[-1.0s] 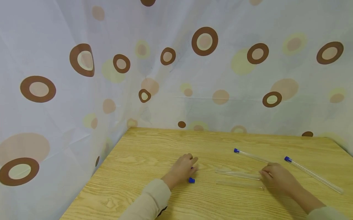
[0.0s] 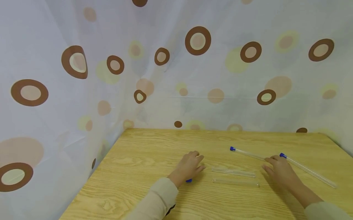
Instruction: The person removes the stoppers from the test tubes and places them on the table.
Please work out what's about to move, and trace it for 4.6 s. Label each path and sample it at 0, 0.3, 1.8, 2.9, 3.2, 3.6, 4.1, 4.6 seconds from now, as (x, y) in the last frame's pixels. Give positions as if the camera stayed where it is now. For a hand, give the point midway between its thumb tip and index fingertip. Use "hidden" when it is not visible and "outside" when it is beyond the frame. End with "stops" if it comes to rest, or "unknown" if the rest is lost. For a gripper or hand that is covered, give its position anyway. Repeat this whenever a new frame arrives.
left hand: (207, 160) (209, 160) (221, 159) (227, 160) (228, 160) (229, 161) stops
right hand: (264, 162) (264, 160) (257, 155) (261, 161) (263, 161) (261, 160) (260, 161) (261, 163)

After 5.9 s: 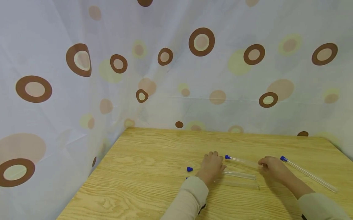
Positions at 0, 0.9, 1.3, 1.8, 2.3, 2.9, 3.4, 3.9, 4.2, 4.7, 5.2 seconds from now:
clear glass test tube: (249, 163) (244, 163) (242, 163) (241, 164) (240, 164) (237, 164) (236, 165) (234, 165) (233, 166) (231, 167) (230, 166)
blue stopper: (227, 157) (222, 159) (220, 160) (219, 162) (217, 160) (214, 160) (213, 161) (211, 162) (209, 163) (207, 164) (206, 163)
left hand: (226, 161) (225, 160) (223, 161) (221, 162) (220, 160) (216, 159) (215, 160) (214, 160) (212, 161) (210, 162) (208, 161)
right hand: (260, 165) (255, 164) (253, 164) (252, 165) (250, 164) (249, 165) (248, 166) (247, 167) (245, 167) (244, 170) (242, 167)

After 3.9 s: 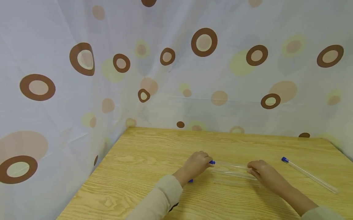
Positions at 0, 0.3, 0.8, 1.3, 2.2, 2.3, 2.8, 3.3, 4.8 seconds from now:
blue stopper: (212, 163) (210, 163) (208, 164) (207, 163) (205, 163) (205, 163) (205, 163) (205, 164) (205, 167)
left hand: (215, 161) (213, 162) (211, 163) (209, 162) (208, 162) (208, 162) (208, 162) (208, 162) (207, 165)

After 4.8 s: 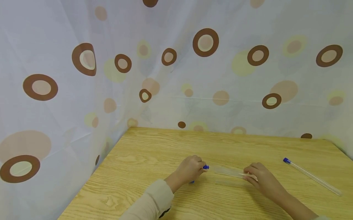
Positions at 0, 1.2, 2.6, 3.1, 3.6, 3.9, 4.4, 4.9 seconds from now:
clear glass test tube: (233, 172) (233, 179) (234, 188) (236, 192) (238, 197) stops
blue stopper: (206, 167) (205, 175) (200, 183) (196, 186) (193, 191) (192, 192) stops
left hand: (209, 166) (209, 174) (203, 182) (199, 185) (197, 188) (196, 189) stops
right hand: (245, 174) (244, 180) (248, 189) (251, 193) (254, 197) stops

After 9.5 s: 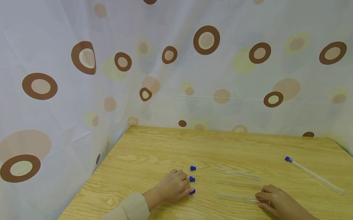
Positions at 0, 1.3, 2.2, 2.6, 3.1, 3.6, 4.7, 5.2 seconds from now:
left hand: (193, 183) (192, 182) (198, 173) (203, 174) (211, 172) (218, 171) (231, 167) (243, 167)
right hand: (256, 198) (258, 199) (272, 189) (278, 186) (287, 183) (294, 180) (303, 177) (306, 175)

